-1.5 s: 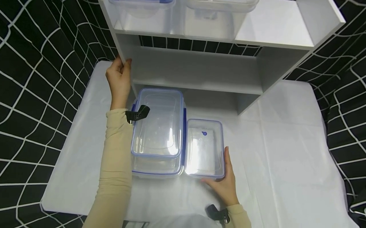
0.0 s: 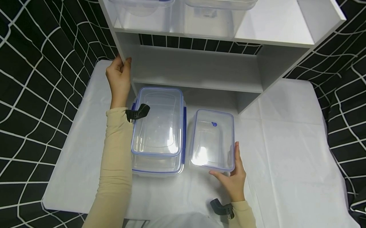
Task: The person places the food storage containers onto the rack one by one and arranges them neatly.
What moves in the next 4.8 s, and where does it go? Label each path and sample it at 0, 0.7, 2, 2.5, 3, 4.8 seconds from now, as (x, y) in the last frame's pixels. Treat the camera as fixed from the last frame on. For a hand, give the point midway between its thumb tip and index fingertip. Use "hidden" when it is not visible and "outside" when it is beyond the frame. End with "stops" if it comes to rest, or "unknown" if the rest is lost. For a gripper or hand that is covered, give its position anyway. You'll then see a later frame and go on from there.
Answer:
clear container with blue vent on lid: (213, 141) (225, 135) (252, 121) (268, 106) (294, 84) hidden
right hand: (228, 155) (239, 154) (263, 147) (275, 137) (294, 125) unknown

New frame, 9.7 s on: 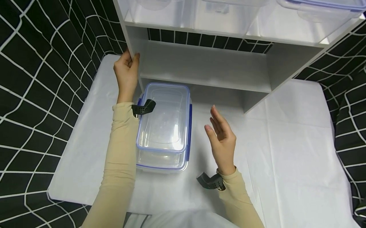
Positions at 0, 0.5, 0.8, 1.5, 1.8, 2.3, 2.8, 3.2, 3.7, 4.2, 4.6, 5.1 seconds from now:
clear container with light blue rim: (164, 117) (164, 117) (164, 117) (164, 117) (164, 117) (169, 118) (185, 117) (187, 118) (178, 119) (179, 118) (182, 119) (180, 121)
right hand: (215, 117) (197, 131) (188, 137) (182, 139) (181, 137) (186, 138) (202, 137) (205, 137) (195, 140) (199, 138) (202, 139) (201, 141)

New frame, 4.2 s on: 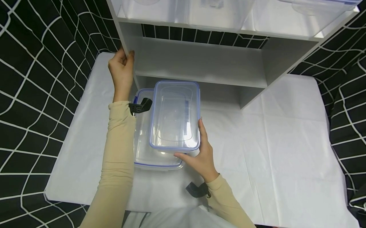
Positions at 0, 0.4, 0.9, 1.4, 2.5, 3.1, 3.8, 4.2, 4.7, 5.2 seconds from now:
clear container with light blue rim: (176, 116) (178, 116) (176, 119) (173, 118) (175, 117) (178, 118) (175, 118) (180, 117) (182, 120) (182, 120)

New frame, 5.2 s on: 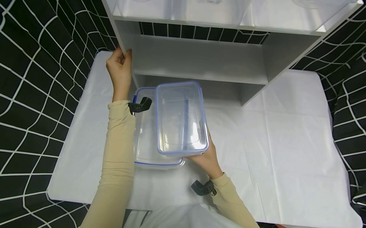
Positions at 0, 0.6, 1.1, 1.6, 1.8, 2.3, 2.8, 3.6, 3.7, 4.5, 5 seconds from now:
clear container with light blue rim: (182, 118) (194, 117) (204, 91) (196, 75) (193, 72) (191, 72) (189, 64) (185, 56) (185, 56) (177, 53) (177, 53)
right hand: (199, 135) (210, 138) (214, 120) (209, 100) (207, 98) (208, 99) (205, 93) (203, 83) (203, 83) (197, 82) (203, 108)

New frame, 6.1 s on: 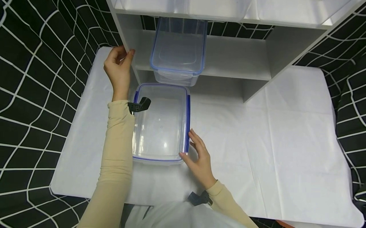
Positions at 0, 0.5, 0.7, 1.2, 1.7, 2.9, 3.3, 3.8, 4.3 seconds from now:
large clear container with dark blue clips: (161, 124) (161, 124) (161, 123) (161, 123) (170, 125) (191, 129) (189, 128) (190, 127) (201, 131)
right hand: (192, 140) (189, 145) (186, 147) (188, 146) (200, 147) (216, 152) (214, 149) (216, 148) (226, 152)

